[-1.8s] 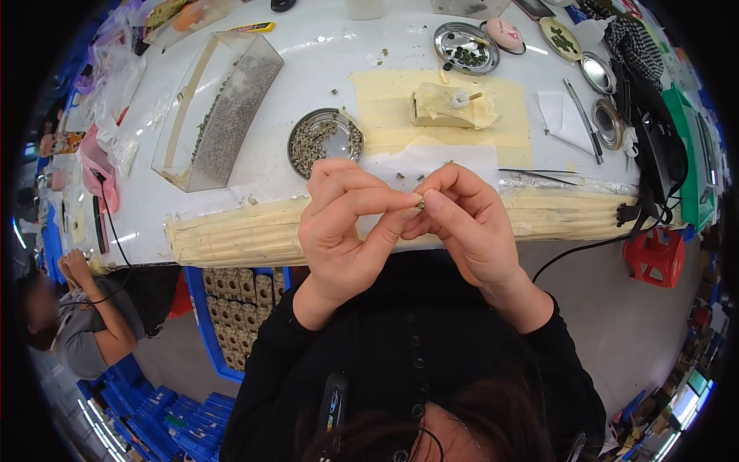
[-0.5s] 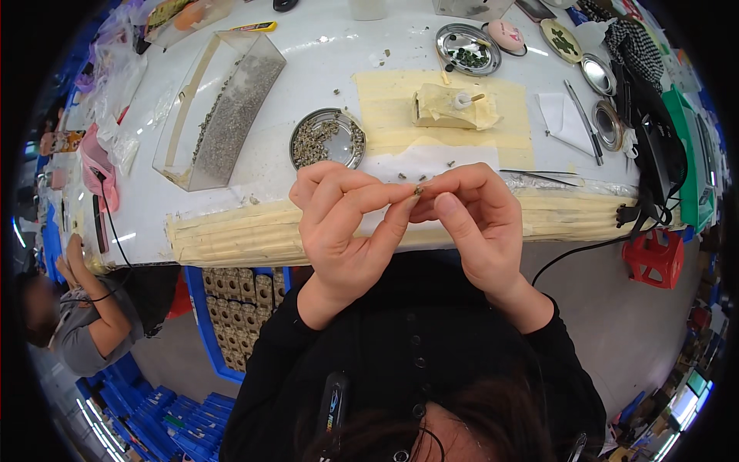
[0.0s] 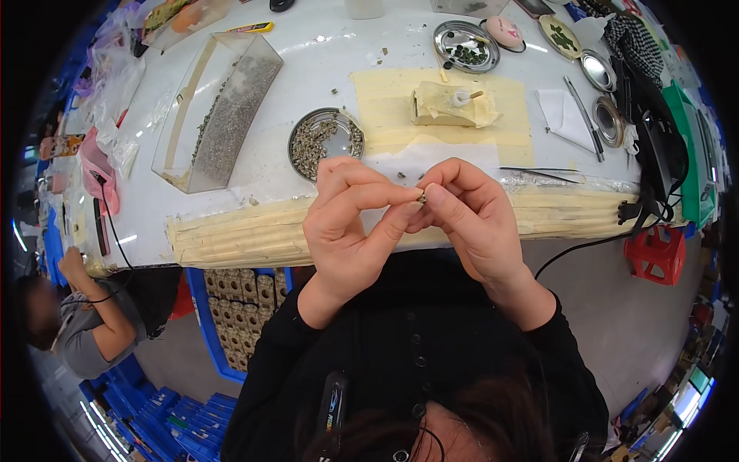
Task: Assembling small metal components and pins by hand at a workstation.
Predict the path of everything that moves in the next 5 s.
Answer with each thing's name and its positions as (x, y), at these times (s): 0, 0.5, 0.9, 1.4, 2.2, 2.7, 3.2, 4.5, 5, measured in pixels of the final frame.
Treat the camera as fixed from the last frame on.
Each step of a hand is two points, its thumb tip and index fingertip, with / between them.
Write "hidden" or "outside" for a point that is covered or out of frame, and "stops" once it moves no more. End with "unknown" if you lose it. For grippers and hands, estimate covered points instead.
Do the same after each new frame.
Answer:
left hand: (412, 206)/(412, 195) (412, 212)/(411, 196) (411, 210)/(408, 197) (408, 208)/(405, 197) (335, 168)/(332, 157) (343, 153)/(342, 148) (335, 154)/(328, 153) (336, 133)/(333, 127) (317, 162)/(319, 143)
right hand: (433, 188)/(420, 188) (429, 196)/(413, 193) (429, 199)/(416, 198) (430, 196)/(418, 195) (504, 165)/(494, 158) (490, 173)/(483, 169) (481, 177)/(475, 173) (461, 187)/(459, 185) (443, 194)/(442, 188)

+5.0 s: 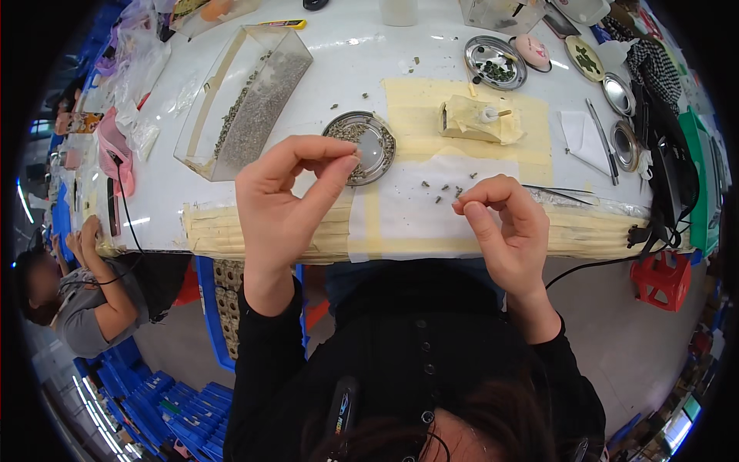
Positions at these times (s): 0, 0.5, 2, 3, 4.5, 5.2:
small metal component: (357, 152) (412, 194) (433, 206) (433, 211) (434, 207) (434, 204)
left hand: (345, 164)/(348, 146) (402, 200)/(397, 167) (422, 209)/(418, 197) (417, 219)/(422, 200) (417, 211)/(424, 196) (418, 210)/(421, 195)
right hand: (465, 207)/(464, 201) (424, 200)/(421, 187) (439, 201)/(428, 204) (441, 208)/(441, 206) (437, 209)/(442, 203) (440, 203)/(444, 204)

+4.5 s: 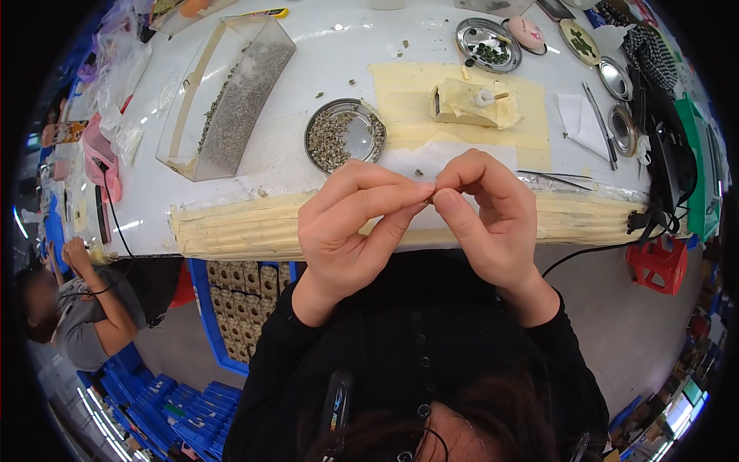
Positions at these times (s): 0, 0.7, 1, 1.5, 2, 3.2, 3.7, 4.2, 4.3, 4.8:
small metal component: (431, 198) (430, 194) (430, 198) (427, 196) (430, 197) (429, 204) (432, 190) (435, 212) (436, 215) (436, 208)
left hand: (412, 202)/(419, 186) (413, 200)/(416, 185) (412, 205)/(414, 191) (415, 200)/(413, 191) (415, 201)/(413, 192) (421, 212)/(417, 197) (428, 204)/(416, 191) (423, 220)/(430, 199) (423, 219)/(431, 203) (424, 216)/(421, 200)
right hand: (434, 199)/(439, 192) (436, 193)/(440, 193) (440, 192)/(431, 193) (444, 190)/(428, 195) (438, 199)/(438, 190) (442, 196)/(425, 206) (437, 194)/(440, 185) (439, 213)/(433, 203) (440, 212)/(432, 205) (441, 208)/(426, 204)

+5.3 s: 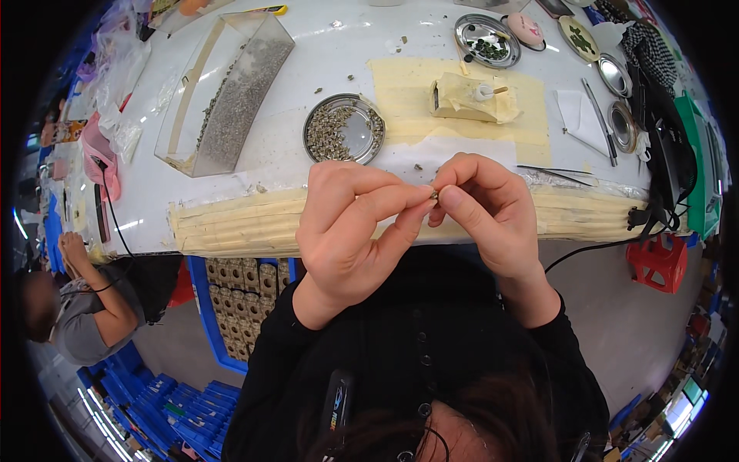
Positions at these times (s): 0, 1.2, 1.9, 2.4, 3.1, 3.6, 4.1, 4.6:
small metal component: (435, 195) (436, 199) (435, 193) (438, 199) (431, 204) (427, 198) (414, 180) (414, 180)
left hand: (417, 201)/(418, 191) (420, 206)/(420, 194) (426, 204)/(419, 189) (429, 208)/(423, 193) (420, 208)/(420, 202) (412, 201)/(412, 195) (396, 185)/(397, 174) (328, 155)/(326, 147)
right hand: (444, 195)/(431, 190) (443, 195)/(433, 195) (443, 186)/(428, 193) (444, 194)/(430, 196) (457, 191)/(442, 184) (458, 191)/(448, 182) (490, 174)/(480, 169) (487, 173)/(477, 169)

